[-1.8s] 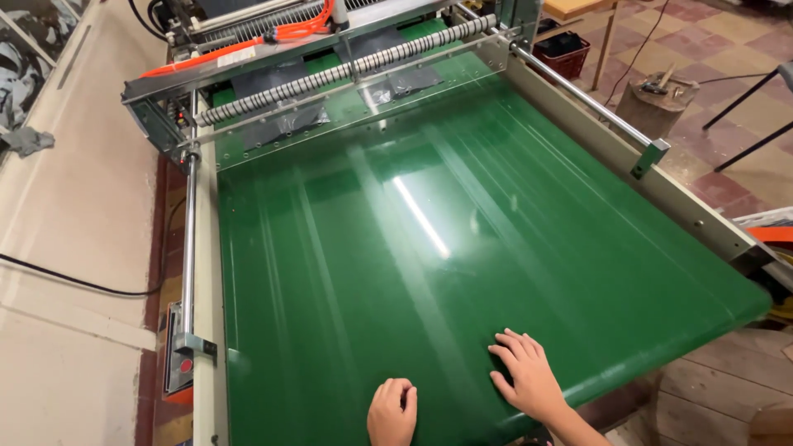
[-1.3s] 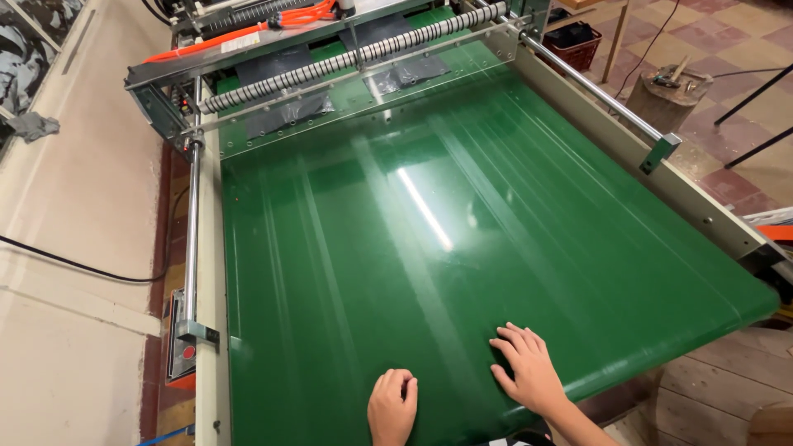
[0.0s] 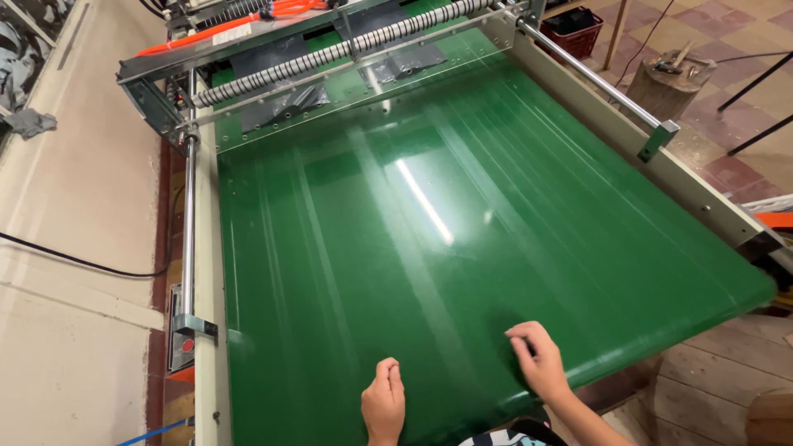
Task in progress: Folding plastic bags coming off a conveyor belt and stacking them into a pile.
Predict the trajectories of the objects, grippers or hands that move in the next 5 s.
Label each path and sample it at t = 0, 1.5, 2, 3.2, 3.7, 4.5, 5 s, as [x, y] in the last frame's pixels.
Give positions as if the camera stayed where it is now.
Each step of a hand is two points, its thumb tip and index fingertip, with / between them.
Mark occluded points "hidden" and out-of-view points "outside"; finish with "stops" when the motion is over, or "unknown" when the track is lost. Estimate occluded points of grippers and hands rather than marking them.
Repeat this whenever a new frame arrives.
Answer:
black plastic bag: [400, 58] [400, 58] [400, 58] [547, 284] [520, 283] [535, 300] [555, 291]
left hand: [395, 369]/[397, 366] [518, 356]/[515, 353] [561, 371]/[545, 329] [515, 301]/[505, 303] [455, 251]/[445, 250] [446, 315]/[458, 313] [547, 317]/[518, 286]
right hand: [515, 337]/[508, 335] [586, 273]/[590, 257] [593, 239]/[614, 223] [646, 228]/[621, 262] [524, 225]/[545, 204] [610, 287]/[600, 280] [526, 308]/[521, 269]

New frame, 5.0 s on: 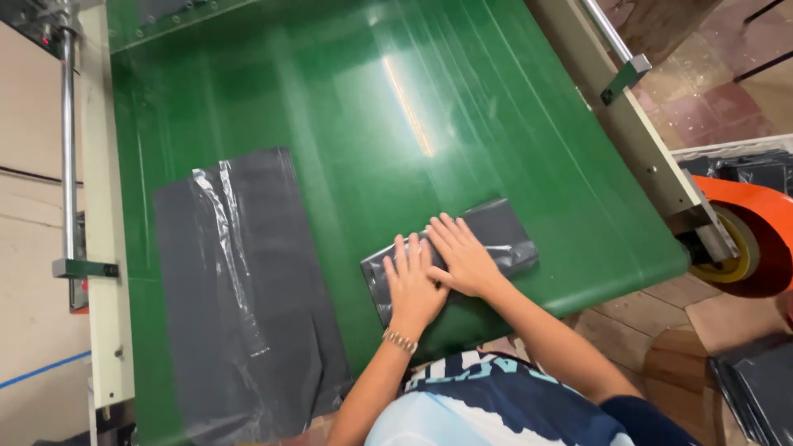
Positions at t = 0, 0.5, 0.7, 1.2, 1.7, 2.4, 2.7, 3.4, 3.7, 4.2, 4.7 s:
black plastic bag: [461, 254] [452, 257] [470, 265] [479, 257] stops
black plastic bag: [248, 297] [248, 297] [248, 297] [248, 297] [259, 291] [260, 298] [265, 295] [293, 280] [260, 284] [284, 287] [247, 244]
left hand: [447, 281]/[423, 246] [422, 322]/[419, 320] [455, 289]/[452, 297] [443, 258]/[423, 245] [309, 311]/[280, 287] [288, 330]/[278, 301] [199, 336]/[226, 327] [183, 246]/[177, 245] [166, 326]/[163, 350] [234, 430]/[244, 436] [120, 261]/[128, 265]
right hand: [427, 270]/[430, 228] [433, 329]/[418, 293] [459, 322]/[456, 316] [517, 280]/[520, 274] [343, 387]/[307, 384] [294, 410]/[283, 405] [268, 380]/[271, 378] [275, 173]/[282, 153] [271, 270]/[257, 251] [320, 407]/[283, 378] [260, 297]/[255, 234]

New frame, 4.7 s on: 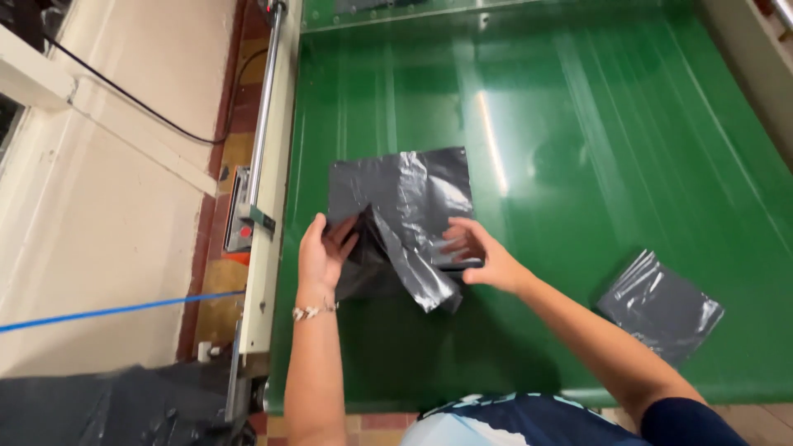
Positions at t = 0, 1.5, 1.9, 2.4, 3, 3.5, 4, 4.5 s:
black plastic bag: [659, 307] [659, 307] [659, 307] [659, 307] [659, 307] [659, 307] [659, 307] [716, 341]
black plastic bag: [399, 229] [402, 213] [405, 230] [402, 241] [429, 276] [437, 257] [508, 277] [648, 296]
left hand: [322, 215]/[328, 220] [478, 262]/[466, 225] [323, 198]/[364, 202] [353, 270]/[344, 246] [425, 319]/[415, 326] [411, 249]/[396, 258] [498, 282]/[488, 271] [646, 280]/[626, 267]
right hand: [460, 285]/[451, 222] [439, 165]/[448, 146] [438, 194]/[436, 186] [455, 262]/[448, 251] [416, 334]/[405, 315] [449, 262]/[447, 269] [521, 284]/[538, 263] [691, 313]/[735, 296]

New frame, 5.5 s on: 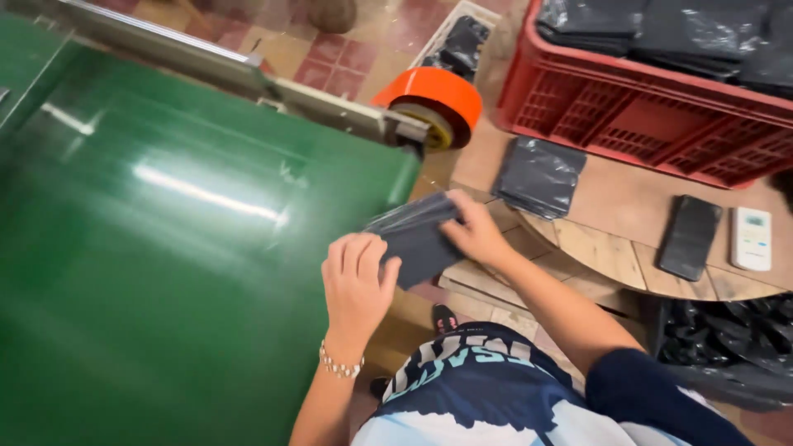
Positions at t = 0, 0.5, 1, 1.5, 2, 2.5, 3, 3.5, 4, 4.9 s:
black plastic bag: [415, 244] [555, 177] hidden hidden hidden hidden hidden hidden hidden hidden
black plastic bag: [413, 238] [558, 174] [541, 183] stops
black plastic bag: hidden hidden hidden hidden hidden hidden outside outside outside [205, 320]
left hand: [396, 257]/[384, 244] [412, 275]/[404, 263] [402, 279]/[394, 269] [401, 292]/[393, 281] [347, 341]/[340, 332] outside outside [277, 445]/[254, 438] [310, 401]/[271, 385] [294, 408]/[293, 407]
right hand: [443, 220]/[433, 195] [582, 167]/[586, 162] [561, 162]/[593, 143] [506, 168]/[528, 138] [500, 167]/[511, 144] [293, 309]/[294, 309] [269, 338]/[270, 338] [293, 284]/[290, 260] [290, 237]/[297, 204] [347, 267]/[341, 240]

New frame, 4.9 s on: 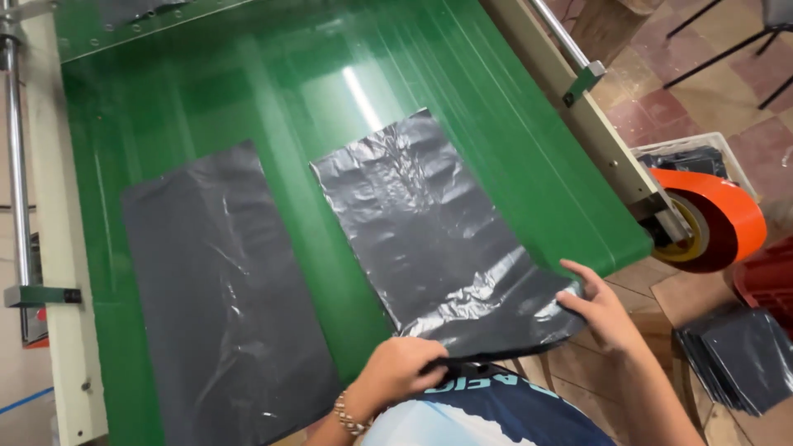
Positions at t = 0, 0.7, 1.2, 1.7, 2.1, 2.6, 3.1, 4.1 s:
black plastic bag: [440, 242] [408, 205] [397, 193] [411, 218] [415, 220] [410, 226] [438, 226] [449, 218]
left hand: [441, 365]/[440, 363] [333, 175]/[324, 177] [404, 192]/[393, 191] [314, 223]/[344, 217] [362, 240]/[341, 223] [405, 272]/[377, 236] [431, 270]/[424, 273] [363, 383]/[319, 334]
right hand: [555, 291]/[556, 263] [420, 138]/[437, 128] [420, 143]/[434, 129] [472, 199]/[464, 194] [482, 218]/[468, 206] [438, 218]/[444, 175] [426, 290]/[415, 275] [393, 356]/[360, 326]

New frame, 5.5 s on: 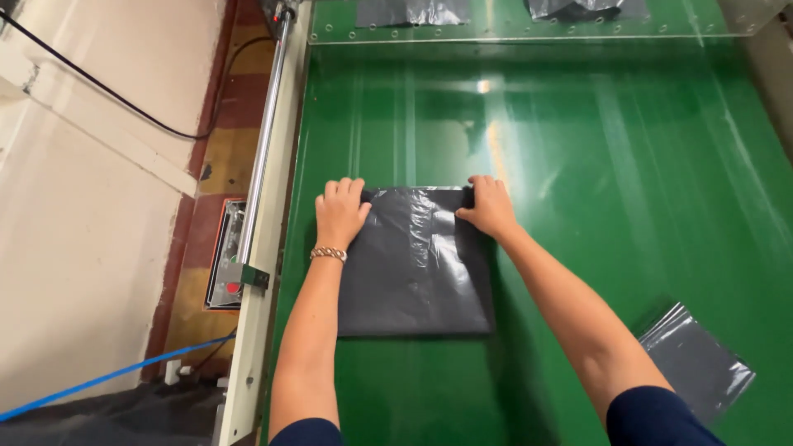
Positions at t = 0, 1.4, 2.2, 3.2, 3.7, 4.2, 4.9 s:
black plastic bag: [694, 363] [694, 363] [694, 363] [694, 363] [698, 370] [703, 377] outside
black plastic bag: [413, 260] [406, 290] [453, 328] [474, 334] [656, 340] [655, 346] outside
left hand: [368, 205]/[364, 190] [357, 331]/[356, 320] [413, 314]/[420, 330] [496, 338]/[485, 331] [692, 328]/[665, 319] [694, 337]/[673, 321] outside
right hand: [459, 212]/[472, 186] [460, 335]/[453, 312] [477, 357]/[470, 366] [516, 377]/[524, 348] [725, 371]/[747, 355] [724, 378]/[780, 353] outside

